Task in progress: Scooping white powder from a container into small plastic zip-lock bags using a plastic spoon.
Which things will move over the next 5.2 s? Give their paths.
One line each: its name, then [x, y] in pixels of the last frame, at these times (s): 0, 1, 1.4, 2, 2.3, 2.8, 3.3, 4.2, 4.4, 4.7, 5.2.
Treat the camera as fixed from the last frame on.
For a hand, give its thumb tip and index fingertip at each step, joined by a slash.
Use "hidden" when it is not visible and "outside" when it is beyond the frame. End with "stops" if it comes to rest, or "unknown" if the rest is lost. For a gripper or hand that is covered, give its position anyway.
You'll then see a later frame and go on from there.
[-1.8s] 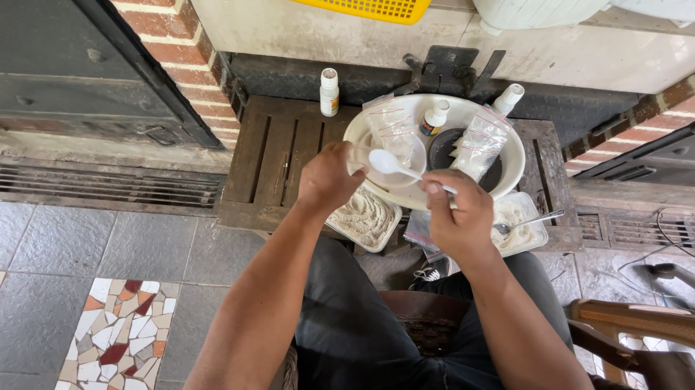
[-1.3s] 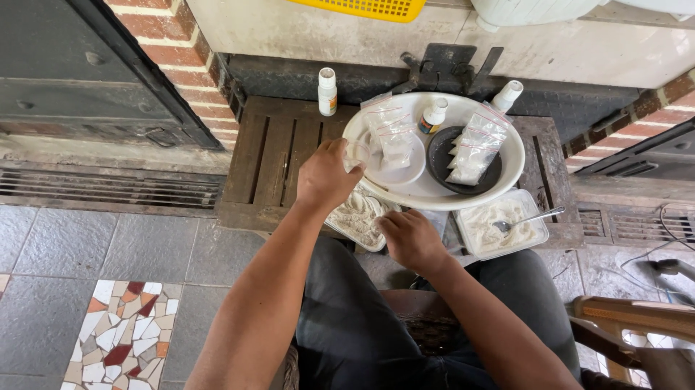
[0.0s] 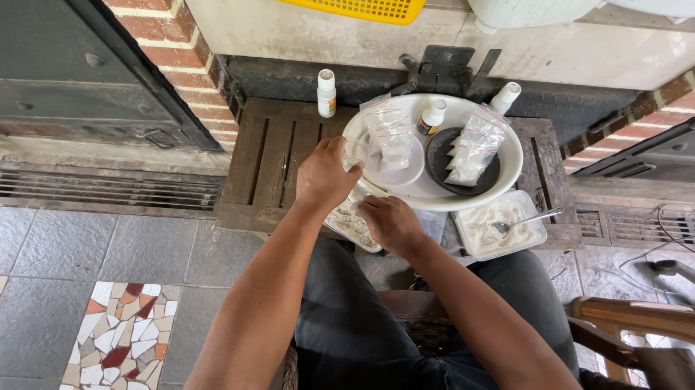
white plastic spoon: [357, 199] [385, 220] [393, 217] [389, 212] [393, 211] [420, 198] [402, 167] [371, 207] [370, 205] [369, 205] [373, 200]
small clear zip-lock bag: [354, 153] [357, 154] [356, 154] [359, 156] [358, 157] [361, 159] [371, 169] [356, 155] stops
left hand: [357, 168]/[342, 143] [360, 169]/[344, 144] [358, 169]/[343, 144] [360, 172]/[346, 147] [360, 172]/[346, 147] [362, 175]/[349, 152] [374, 186]/[368, 157] [361, 169]/[345, 145] stops
right hand: [361, 209]/[361, 218] [393, 226]/[388, 222] [397, 227]/[397, 223] [399, 215]/[397, 212] [405, 210]/[400, 208] [452, 196]/[439, 197] [427, 167]/[418, 168] [383, 207]/[380, 204] [381, 206]/[377, 202] [379, 208]/[375, 204] [381, 206]/[380, 202]

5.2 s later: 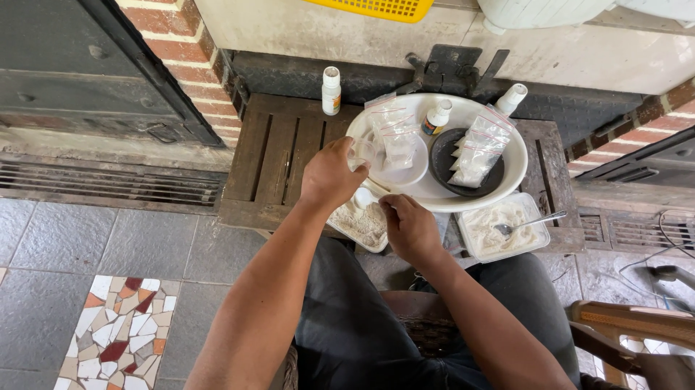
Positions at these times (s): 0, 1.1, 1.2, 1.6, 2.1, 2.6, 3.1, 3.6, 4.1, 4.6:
white plastic spoon: [376, 199] [388, 203] [400, 204] [419, 163] [391, 174] [362, 211] [369, 204] [374, 206] [377, 211] [378, 214]
small clear zip-lock bag: [359, 153] [361, 156] [360, 154] [367, 163] [374, 166] [359, 154] stops
left hand: [364, 167]/[349, 142] [364, 170]/[350, 147] [362, 169]/[348, 146] [370, 177]/[360, 150] [374, 181]/[366, 155] [363, 167]/[348, 144] stops
right hand: [384, 206]/[382, 201] [405, 201]/[396, 201] [421, 203]/[410, 201] [453, 161]/[442, 162] [404, 179]/[396, 177] [375, 213]/[371, 209] [379, 211]/[374, 206] [384, 214]/[383, 210] [386, 216]/[384, 211] [389, 218]/[386, 213]

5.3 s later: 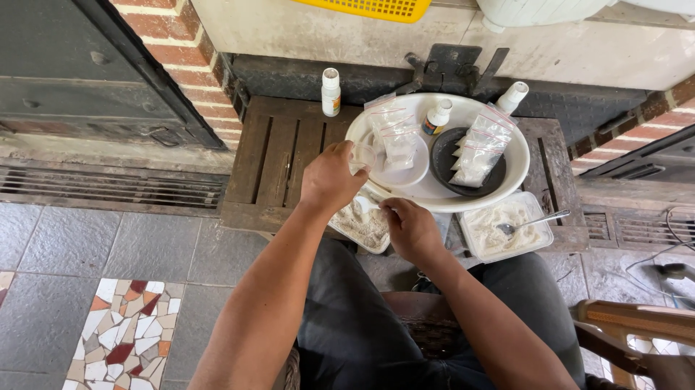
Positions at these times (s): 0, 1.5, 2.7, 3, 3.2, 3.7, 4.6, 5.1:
white plastic spoon: [377, 207] [391, 204] [369, 200] [378, 199] [405, 202] [407, 155] [370, 192] [371, 205]
left hand: [364, 171]/[349, 146] [357, 163]/[341, 145] [362, 165]/[345, 142] [360, 164]/[343, 142] [359, 164]/[342, 142] [370, 174]/[358, 148] [359, 159]/[341, 148] [376, 162]/[351, 145]
right hand: [386, 209]/[383, 204] [408, 209]/[401, 210] [378, 201]/[374, 198] [396, 198]/[388, 196] [427, 199]/[418, 198] [437, 153]/[426, 152] [369, 206]/[370, 182] [369, 145]/[369, 148]

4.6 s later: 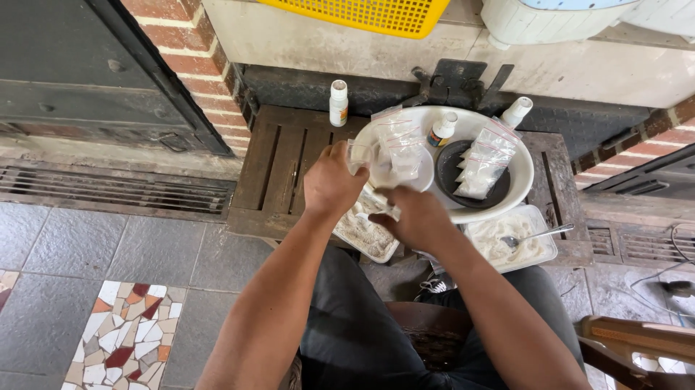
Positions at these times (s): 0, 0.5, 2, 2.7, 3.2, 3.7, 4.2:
small clear zip-lock bag: [361, 156] [369, 154] [418, 187] [453, 156] [410, 176] [396, 173] [382, 163]
left hand: [365, 169]/[348, 158] [383, 172]/[358, 155] [390, 182]/[414, 184] [376, 164]/[382, 168] [436, 218]/[397, 147] [408, 191]/[392, 147] [391, 175]/[381, 151]
right hand: [374, 216]/[375, 192] [375, 155]/[376, 158] [418, 194]/[424, 192] [457, 167]/[464, 175] [424, 178]/[429, 176] [398, 163]/[406, 165] [396, 160]/[393, 154]

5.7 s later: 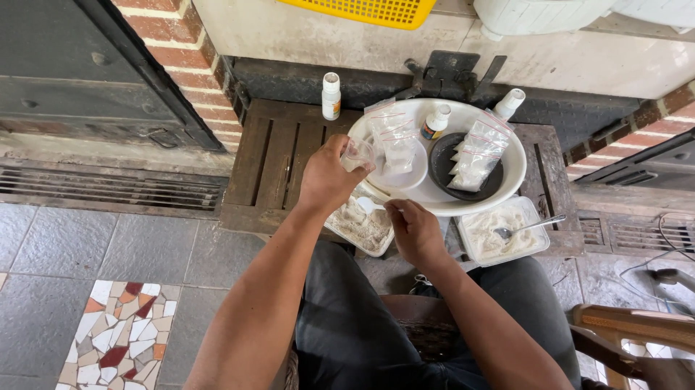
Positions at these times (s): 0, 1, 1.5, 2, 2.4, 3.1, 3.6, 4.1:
white plastic spoon: [380, 207] [428, 179] [393, 173] [391, 212] [387, 217] [385, 219] [419, 199] [390, 169]
small clear zip-lock bag: [357, 155] [361, 162] [373, 168] [357, 158] [360, 159] [361, 162] [362, 162] [369, 167]
left hand: [367, 169]/[352, 147] [368, 175]/[356, 155] [381, 183]/[369, 159] [364, 174]/[351, 156] [366, 174]/[354, 154] [368, 174]/[355, 159] [367, 176]/[355, 159] [373, 181]/[364, 160]
right hand: [390, 207]/[388, 204] [472, 173]/[454, 175] [406, 174]/[399, 170] [406, 212]/[401, 211] [397, 216]/[394, 214] [396, 217]/[392, 216] [458, 192]/[442, 195] [405, 171]/[398, 169]

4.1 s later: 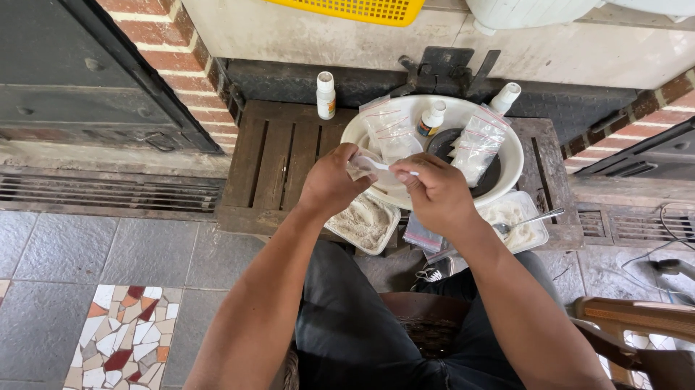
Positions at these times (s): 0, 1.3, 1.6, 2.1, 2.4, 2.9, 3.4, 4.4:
white plastic spoon: [384, 167] [366, 209] [374, 215] [388, 219] [387, 217] [398, 214] [418, 162] [373, 208]
small clear zip-lock bag: [364, 166] [355, 154] [355, 152] [355, 154] [357, 155] [355, 156] [359, 163] [354, 156]
left hand: [369, 180]/[359, 159] [363, 166]/[347, 148] [366, 165]/[348, 148] [367, 166]/[348, 151] [367, 167]/[348, 151] [366, 170]/[347, 153] [372, 177]/[356, 155] [365, 171]/[346, 151]
right hand: [399, 169]/[392, 167] [375, 209]/[372, 208] [379, 224]/[378, 220] [394, 226]/[391, 221] [396, 221]/[394, 217] [425, 214]/[412, 213] [458, 160]/[443, 160] [385, 211]/[384, 207]

